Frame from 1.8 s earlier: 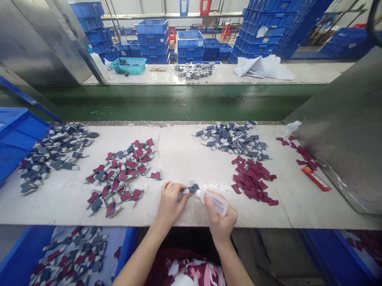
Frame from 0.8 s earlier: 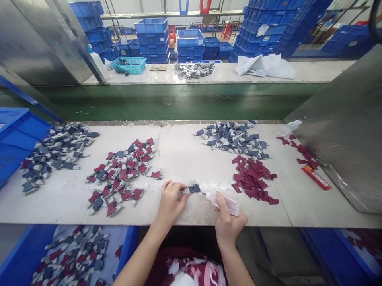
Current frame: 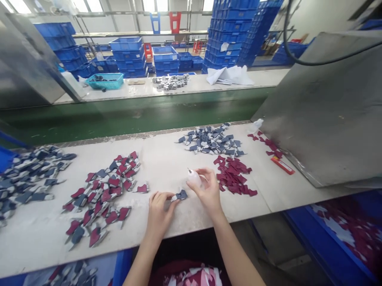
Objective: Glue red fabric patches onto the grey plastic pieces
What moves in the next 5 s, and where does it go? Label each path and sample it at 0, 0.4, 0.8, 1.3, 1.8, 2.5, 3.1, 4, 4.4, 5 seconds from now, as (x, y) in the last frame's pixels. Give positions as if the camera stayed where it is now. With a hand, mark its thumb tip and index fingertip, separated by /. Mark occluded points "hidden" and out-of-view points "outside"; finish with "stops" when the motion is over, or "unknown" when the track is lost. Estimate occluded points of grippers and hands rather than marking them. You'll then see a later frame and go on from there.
grey plastic piece: (181, 195) (177, 194) (178, 197) (184, 202) (187, 205) (190, 209) (193, 212) (192, 209) (190, 213) (189, 215)
red fabric patch: hidden hidden (233, 188) (193, 206) (188, 209) (192, 215) (196, 217) (194, 214) (192, 211) (191, 212)
left hand: (184, 197)/(183, 198) (180, 197)/(179, 196) (182, 200)/(178, 200) (189, 206)/(184, 202) (193, 211)/(187, 208) (201, 212)/(191, 200) (203, 216)/(195, 202) (201, 217)/(198, 206) stops
right hand: (197, 181)/(207, 171) (222, 179)/(230, 173) (235, 179)/(233, 179) (202, 207)/(198, 204) (202, 209)/(201, 206) (205, 212)/(201, 195) (207, 212)/(199, 204) (202, 207)/(197, 202) (200, 216)/(203, 206) (203, 217)/(207, 202)

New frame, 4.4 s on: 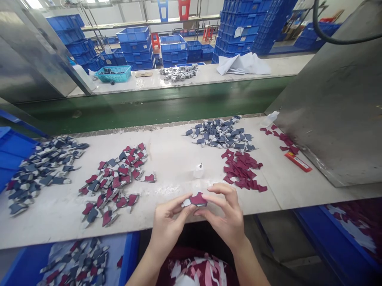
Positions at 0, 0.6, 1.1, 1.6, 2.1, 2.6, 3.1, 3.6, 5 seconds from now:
clear plastic glue bottle: (199, 171) (199, 171) (199, 171) (199, 171) (199, 171) (228, 200) (226, 200) (218, 193) (214, 190)
grey plastic piece: (196, 201) (195, 203) (193, 204) (184, 198) hidden hidden hidden hidden hidden
red fabric patch: (198, 199) (197, 200) (195, 205) (184, 201) hidden hidden hidden hidden hidden
grey plastic piece: hidden hidden hidden hidden hidden (190, 135) (187, 184) (185, 182) (188, 184)
left hand: (206, 203)/(203, 193) (203, 204)/(202, 195) (206, 207)/(201, 196) (192, 201)/(190, 194) (155, 162)/(155, 155) (194, 136)/(196, 134) (190, 187)/(194, 178) (190, 184)/(191, 179) (189, 182)/(192, 183)
right hand: (206, 204)/(209, 195) (208, 205)/(213, 191) (209, 205)/(208, 186) (199, 201)/(194, 192) (193, 187)/(194, 170) (217, 196)/(230, 187) (221, 193)/(223, 186) (218, 187)/(219, 185) (213, 184)/(213, 184)

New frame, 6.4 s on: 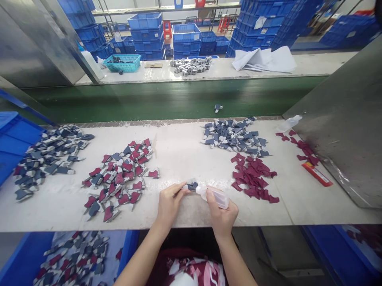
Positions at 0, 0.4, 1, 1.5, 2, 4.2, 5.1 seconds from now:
clear plastic glue bottle: (214, 196) (218, 198) (225, 199) (224, 173) (189, 157) (191, 162) (191, 162)
grey plastic piece: (192, 186) (193, 188) (192, 188) (193, 193) (193, 193) (192, 193) (190, 195)
left hand: (194, 187)/(197, 181) (194, 187)/(197, 184) (195, 186)/(197, 185) (155, 158)/(162, 153) (153, 160)/(159, 147) (200, 204)/(201, 184) (205, 200)/(198, 190)
right hand: (215, 189)/(214, 188) (219, 190)/(217, 192) (227, 190)/(226, 193) (228, 173)/(239, 170) (196, 161)/(198, 147) unknown

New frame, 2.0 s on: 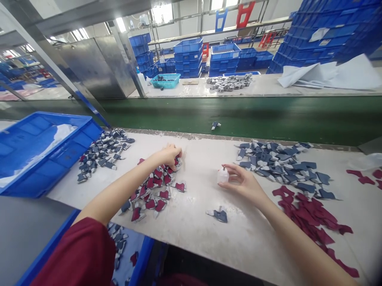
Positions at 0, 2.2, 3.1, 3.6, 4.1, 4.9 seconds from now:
clear plastic glue bottle: (223, 177) (225, 185) stops
grey plastic piece: (220, 215) (219, 217) (218, 220) (224, 225) (232, 227) (235, 244)
red fabric patch: hidden hidden (233, 231) (226, 232) (234, 234) (241, 256)
left hand: (182, 169)/(188, 157) (227, 232)/(231, 210) (236, 231)/(228, 216) (240, 235)/(234, 223) (244, 241)/(240, 229) (256, 263)/(243, 233)

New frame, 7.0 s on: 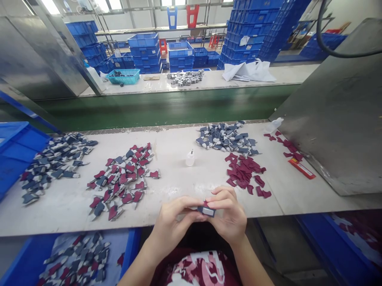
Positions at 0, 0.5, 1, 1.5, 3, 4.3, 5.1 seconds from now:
clear plastic glue bottle: (190, 159) (190, 159) (190, 159) (241, 194) (215, 190) (217, 191) (208, 189)
grey plastic piece: (205, 210) (172, 192) (155, 189) stops
red fabric patch: (206, 204) (173, 189) (155, 188) stops
grey plastic piece: hidden hidden hidden (202, 140) (188, 187) stops
left hand: (207, 210)/(211, 203) (176, 192)/(178, 191) (159, 160)/(162, 152) (206, 145)/(211, 138) (197, 191)/(192, 187) stops
right hand: (209, 208)/(215, 207) (192, 190)/(190, 183) (189, 171)/(189, 157) (228, 193)/(232, 180) (216, 186)/(216, 186) (220, 186)/(218, 190) (210, 185)/(209, 186)

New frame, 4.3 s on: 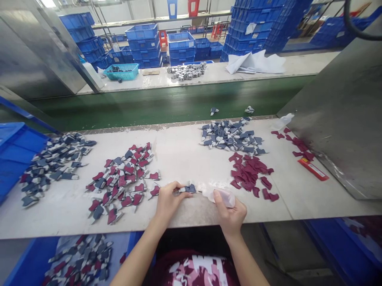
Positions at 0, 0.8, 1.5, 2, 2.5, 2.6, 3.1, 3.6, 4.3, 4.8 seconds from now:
clear plastic glue bottle: (220, 196) (211, 194) (218, 196) (220, 196) (219, 191) (225, 185) (213, 172) (205, 171) stops
red fabric patch: hidden hidden hidden hidden hidden hidden hidden hidden (261, 168) (228, 189)
grey and white plastic piece: (214, 111) (214, 111) (214, 111) (214, 111) (214, 111) (214, 111) (156, 113) hidden hidden hidden
grey and white plastic piece: (249, 110) (249, 110) (249, 110) (249, 110) (249, 110) (249, 110) (249, 110) (212, 99) hidden hidden
left hand: (198, 193)/(192, 191) (200, 192)/(193, 192) (198, 193)/(192, 192) (198, 194)/(192, 192) (198, 193)/(193, 191) (198, 194)/(194, 190) (182, 120)/(172, 113) (206, 113)/(200, 113) (204, 150)/(201, 144) (198, 188)/(199, 184)
right hand: (223, 190)/(221, 193) (213, 188)/(211, 188) (221, 189)/(220, 194) (222, 188)/(222, 194) (221, 184)/(221, 185) (227, 181)/(231, 180) (212, 174)/(219, 165) (238, 170)/(240, 161) (262, 165)/(262, 170) (239, 187)/(243, 190)

